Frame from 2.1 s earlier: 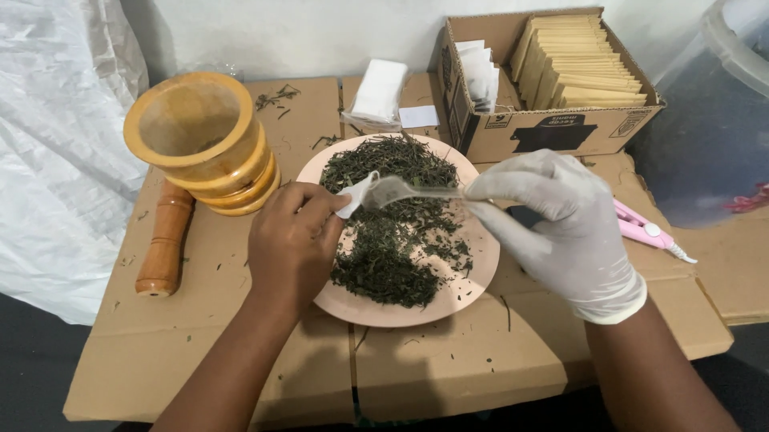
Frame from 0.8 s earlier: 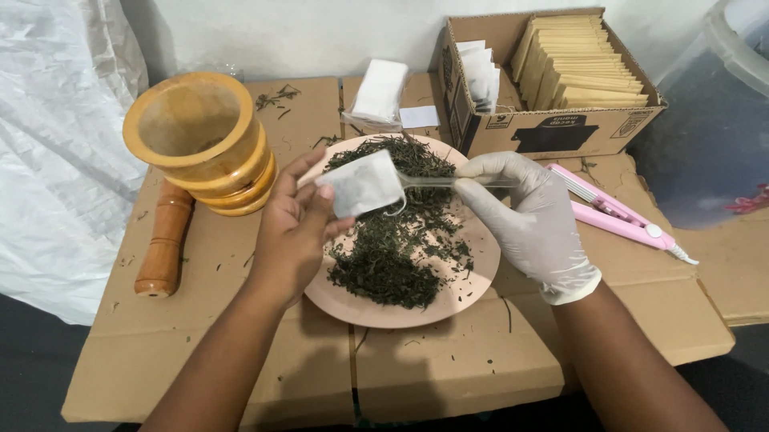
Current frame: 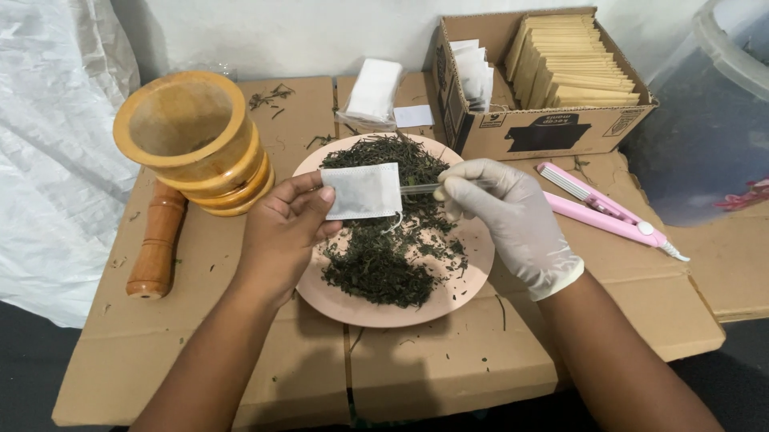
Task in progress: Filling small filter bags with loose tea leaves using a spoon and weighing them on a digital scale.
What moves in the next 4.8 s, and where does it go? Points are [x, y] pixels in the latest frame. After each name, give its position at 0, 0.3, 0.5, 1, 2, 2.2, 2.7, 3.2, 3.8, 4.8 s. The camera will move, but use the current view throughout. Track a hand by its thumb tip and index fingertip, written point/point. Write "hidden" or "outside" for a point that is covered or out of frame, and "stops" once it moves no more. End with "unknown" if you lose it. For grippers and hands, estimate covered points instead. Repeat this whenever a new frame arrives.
white filter bag: [361, 192] [356, 189] [355, 189] [357, 184] [355, 185] [361, 189] [348, 181] [331, 170] stops
clear plastic spoon: [416, 188] [413, 188] [412, 188] [415, 184] [415, 183] [413, 188] [426, 177] [439, 166] [444, 172] [449, 171]
left hand: [326, 193]/[323, 176] [332, 192]/[327, 179] [325, 190]/[316, 173] [332, 192]/[327, 177] [331, 195]/[325, 170] [336, 202]/[330, 173] [322, 195]/[317, 167] [304, 189]/[301, 160] stops
right hand: [443, 182]/[436, 177] [440, 188]/[437, 179] [444, 184]/[437, 177] [447, 181]/[440, 174] [448, 178]/[439, 170] [439, 186]/[433, 175] [459, 172]/[450, 167] [480, 160]/[475, 153] [482, 163]/[480, 153] [490, 161]/[487, 151]

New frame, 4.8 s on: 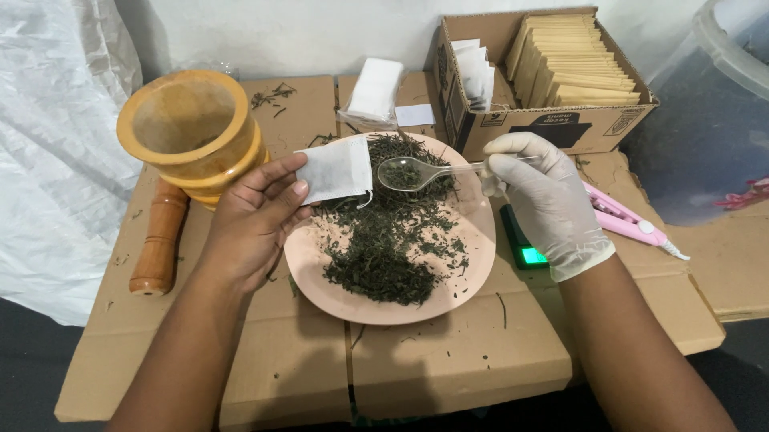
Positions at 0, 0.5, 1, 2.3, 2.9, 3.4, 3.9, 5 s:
white filter bag: [333, 169] [333, 169] [334, 169] [364, 185] [343, 180] [364, 209] [364, 197] [357, 201]
clear plastic spoon: [451, 169] [449, 184] [441, 190] [426, 211] [430, 200] [439, 205] [425, 212] [458, 174]
left hand: [304, 188]/[302, 159] [306, 188]/[302, 160] [310, 190]/[303, 163] [343, 204]/[327, 176] [323, 201]/[321, 168] [346, 225]/[356, 198] [342, 215]/[348, 185] [337, 217]/[337, 178]
right hand: [491, 159]/[488, 149] [469, 175]/[474, 156] [464, 182]/[464, 159] [441, 222]/[439, 204] [440, 198]/[443, 191] [452, 174]/[452, 178] [439, 190]/[436, 193] [502, 148]/[492, 154]

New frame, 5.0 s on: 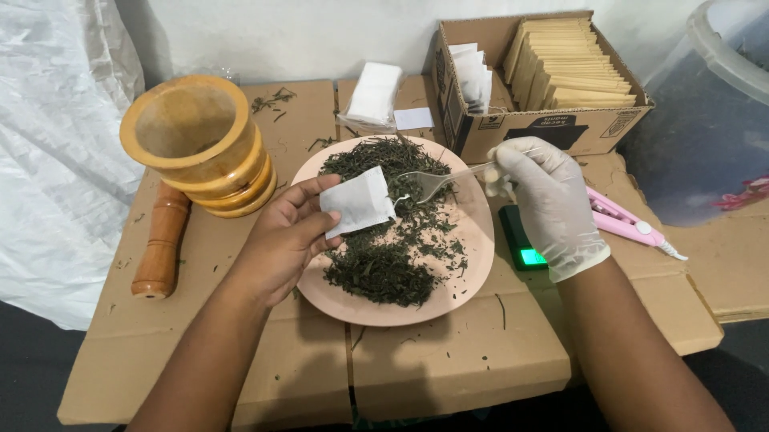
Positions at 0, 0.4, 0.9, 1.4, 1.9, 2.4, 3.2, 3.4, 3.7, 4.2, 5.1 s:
white filter bag: [357, 203] [364, 209] [355, 227] [360, 228] [361, 229] [357, 224] [356, 223] [353, 218] [335, 203] [352, 222] [353, 229]
clear plastic spoon: [457, 175] [454, 179] [430, 200] [424, 208] [421, 215] [440, 195] [432, 204] [441, 187] [454, 176] [426, 208] [405, 217]
left hand: [337, 219]/[337, 180] [350, 227]/[345, 184] [372, 252]/[360, 189] [384, 248]/[373, 188] [385, 244]/[373, 192] [379, 235]/[366, 190] [382, 237]/[366, 184] [375, 228]/[357, 175] [347, 202]/[329, 167] [372, 229]/[361, 178] [369, 241]/[364, 187]
right hand: [500, 149]/[490, 155] [490, 155]/[483, 159] [445, 181]/[442, 184] [442, 200]/[438, 192] [444, 214]/[435, 202] [479, 192]/[467, 185] [462, 208]/[448, 194] [484, 191]/[472, 168] [501, 170]/[487, 159] [450, 212]/[440, 202] [427, 218]/[412, 212]

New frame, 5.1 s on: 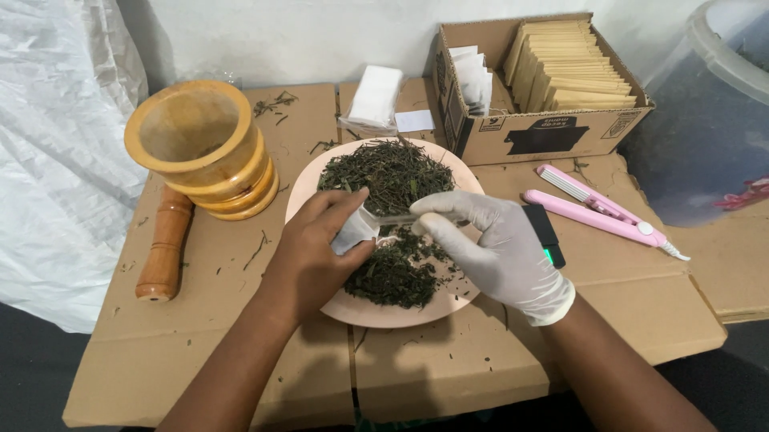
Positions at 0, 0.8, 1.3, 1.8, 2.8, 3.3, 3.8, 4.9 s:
white filter bag: [353, 230] [363, 211] [360, 210] [339, 203] [363, 228] [350, 216] [351, 223] [351, 224]
clear plastic spoon: [405, 218] [415, 208] [420, 204] [444, 192] [436, 213] [433, 210] [448, 197] [442, 199]
left hand: [369, 243]/[364, 189] [367, 233]/[356, 181] [361, 232]/[353, 185] [342, 225]/[331, 174] [377, 254]/[356, 198] [369, 245]/[348, 188] [365, 252]/[351, 191] [371, 241]/[357, 185]
right hand: [426, 219]/[412, 213] [445, 210]/[429, 199] [452, 207]/[435, 195] [492, 177]/[470, 179] [459, 186]/[453, 200] [456, 180]/[448, 191] [483, 163]/[471, 175] [476, 175]/[462, 180]

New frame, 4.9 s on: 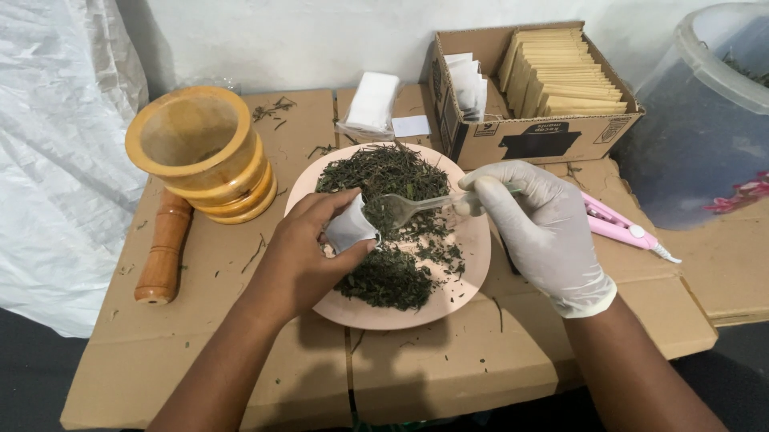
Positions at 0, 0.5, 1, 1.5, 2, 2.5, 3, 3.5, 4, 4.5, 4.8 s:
white filter bag: [348, 227] [355, 232] [360, 234] [356, 232] [360, 237] [363, 232] [360, 229] [355, 229] [350, 225] stops
clear plastic spoon: [437, 202] [429, 211] [412, 221] [428, 213] [416, 222] [421, 217] [416, 218] [422, 211] [435, 195] [438, 198] [436, 203]
left hand: [368, 243]/[354, 188] [375, 250]/[361, 196] [378, 250]/[369, 199] [373, 244]/[362, 197] [381, 249]/[372, 202] [381, 241]/[368, 194] [377, 235]/[355, 180] [368, 235]/[351, 179] [365, 226]/[343, 176] [362, 224]/[338, 174] [359, 225]/[336, 174]
right hand: [470, 178]/[456, 182] [449, 201]/[437, 203] [429, 214]/[417, 212] [449, 209]/[436, 202] [439, 219]/[425, 209] [452, 221]/[438, 203] [448, 228]/[435, 210] [451, 222]/[439, 201] [482, 197]/[471, 184] [478, 205]/[469, 194] [460, 209]/[451, 197]

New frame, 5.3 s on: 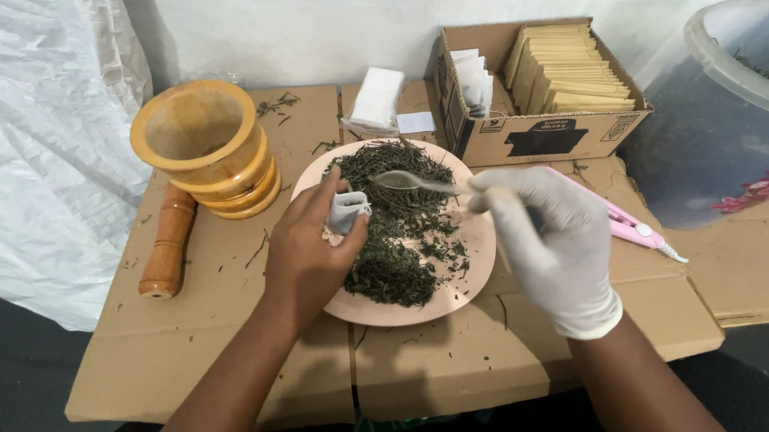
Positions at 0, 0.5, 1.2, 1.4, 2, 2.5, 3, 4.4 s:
white filter bag: [346, 214] [348, 235] [361, 234] [356, 226] [356, 223] [361, 228] [365, 236] [366, 216]
clear plastic spoon: [442, 187] [464, 211] [433, 214] [437, 212] [440, 206] [452, 195] [447, 198] [427, 209]
left hand: [360, 217]/[339, 167] [362, 250]/[363, 195] [367, 249]/[362, 200] [368, 241]/[358, 184] [367, 240]/[361, 185] [372, 244]/[368, 189] [379, 248]/[377, 183] [376, 244]/[356, 165]
right hand: [490, 193]/[477, 179] [486, 167]/[482, 185] [451, 180]/[451, 197] [461, 171]/[460, 189] [478, 167]/[474, 182] [493, 149]/[485, 170] [495, 155]/[481, 173] [454, 210]/[447, 204]

